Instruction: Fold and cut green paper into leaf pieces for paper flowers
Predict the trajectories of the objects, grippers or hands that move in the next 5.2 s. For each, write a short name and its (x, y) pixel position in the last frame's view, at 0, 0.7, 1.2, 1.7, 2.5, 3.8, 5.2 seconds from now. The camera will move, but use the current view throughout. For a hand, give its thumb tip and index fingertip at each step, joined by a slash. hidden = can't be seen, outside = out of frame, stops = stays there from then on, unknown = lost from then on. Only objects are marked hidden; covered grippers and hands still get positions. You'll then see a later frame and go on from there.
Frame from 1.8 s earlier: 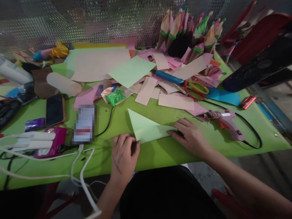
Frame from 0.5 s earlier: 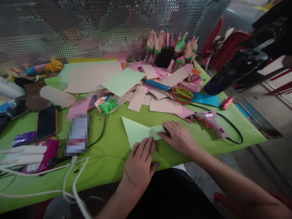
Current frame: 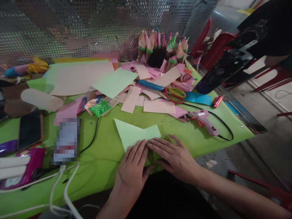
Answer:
folded light green paper: (135, 134) (134, 138) (140, 148) (137, 143) (134, 136) (139, 138) (137, 133)
blue utility knife: (151, 85) (151, 85) (151, 85) (151, 85) (146, 85) (172, 131) (177, 131)
left hand: (150, 164)/(149, 146) (126, 159)/(130, 140) (130, 155)/(134, 138) (136, 163)/(139, 143) (129, 151)/(137, 146) (148, 156)/(148, 149) (140, 146)/(142, 145)
right hand: (157, 159)/(148, 146) (155, 141)/(147, 127) (170, 148)/(159, 152) (164, 145)/(156, 145) (151, 90)/(150, 84) (179, 135)/(171, 125) (163, 142)/(166, 143)

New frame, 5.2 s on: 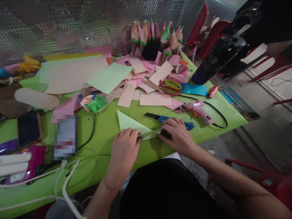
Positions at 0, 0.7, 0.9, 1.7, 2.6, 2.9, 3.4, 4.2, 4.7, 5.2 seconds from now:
folded light green paper: (134, 127) (135, 128) (136, 127) (134, 130) (135, 130) (135, 130) (137, 129) (137, 135) (138, 131) (136, 132)
blue utility knife: (172, 122) (172, 122) (172, 122) (172, 122) (172, 122) (172, 122) (168, 122) (177, 139) (177, 142) (177, 143)
left hand: (138, 139)/(139, 138) (138, 139)/(139, 124) (138, 138)/(139, 124) (138, 157)/(139, 144) (139, 155)/(142, 141) (134, 158)/(136, 145) (138, 139)/(139, 124) (135, 151)/(143, 146) (140, 136)/(141, 130) (143, 143)/(153, 133)
right hand: (159, 134)/(162, 135) (161, 146)/(152, 142) (160, 148)/(151, 143) (157, 149)/(149, 141) (160, 148)/(150, 139) (168, 147)/(159, 138) (172, 125)/(167, 114) (186, 140)/(172, 134) (188, 142)/(173, 136) (187, 144)/(171, 138)

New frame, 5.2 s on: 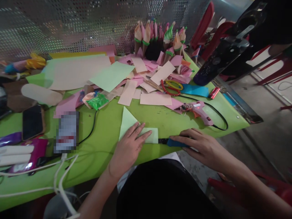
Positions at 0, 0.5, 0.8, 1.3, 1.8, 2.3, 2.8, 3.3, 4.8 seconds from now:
blue utility knife: (175, 143) (174, 146) (172, 147) (170, 150) (171, 146) (173, 143) (164, 145) (157, 146) (136, 158)
left hand: (141, 141)/(151, 132) (149, 145)/(154, 130) (149, 145)/(154, 130) (150, 144)/(154, 129) (136, 139)/(144, 126) (139, 143)/(143, 128) (143, 145)/(144, 128) (144, 146)/(144, 129) (128, 137)/(136, 126)
right hand: (185, 144)/(170, 138) (186, 149)/(173, 142) (183, 152)/(170, 143) (180, 154)/(167, 144) (181, 150)/(170, 140) (182, 148)/(171, 137) (174, 149)/(163, 139) (169, 150)/(157, 140) (153, 157)/(139, 151)

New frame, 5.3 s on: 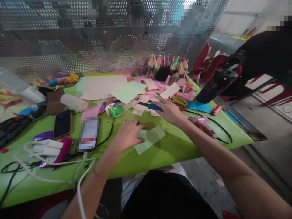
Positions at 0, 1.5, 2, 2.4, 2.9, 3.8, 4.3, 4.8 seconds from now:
folded light green paper: (142, 133) (149, 122) (137, 117) (134, 114) (133, 114) (135, 115) (136, 115) (137, 117)
light green paper strip: (151, 139) (151, 139) (151, 139) (151, 139) (151, 139) (170, 99) (141, 99) (141, 99)
left hand: (144, 139)/(145, 127) (148, 110)/(147, 113) (132, 107)/(132, 111) (128, 104)/(128, 107) (127, 104)/(127, 106) (129, 105)/(129, 107) (130, 106)/(131, 108) (131, 107)/(131, 107)

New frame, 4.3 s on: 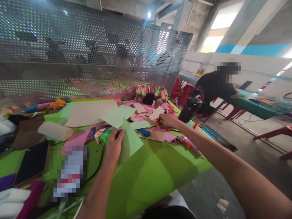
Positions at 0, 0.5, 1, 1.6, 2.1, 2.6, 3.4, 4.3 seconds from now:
red and yellow handled scissors: (163, 123) (164, 122) (148, 131) (159, 141) (159, 144) stops
right hand: (163, 124)/(159, 119) (162, 122)/(158, 120) (141, 141)/(142, 130) (154, 143)/(150, 142) (152, 148)/(150, 147) (152, 149)/(151, 149) (151, 149)/(151, 148) (152, 150)/(150, 147)

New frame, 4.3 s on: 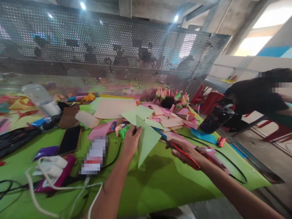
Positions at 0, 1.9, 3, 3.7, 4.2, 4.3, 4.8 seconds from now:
folded light green paper: (147, 139) (150, 142) (150, 143) (152, 146) stops
red and yellow handled scissors: (176, 148) (172, 145) stops
left hand: (142, 128)/(142, 131) (147, 130)/(146, 133) (147, 130)/(146, 134) (149, 131)/(149, 135) (150, 132)/(149, 135) stops
right hand: (169, 152)/(166, 149) (167, 150)/(164, 149) (165, 149)/(167, 151) stops

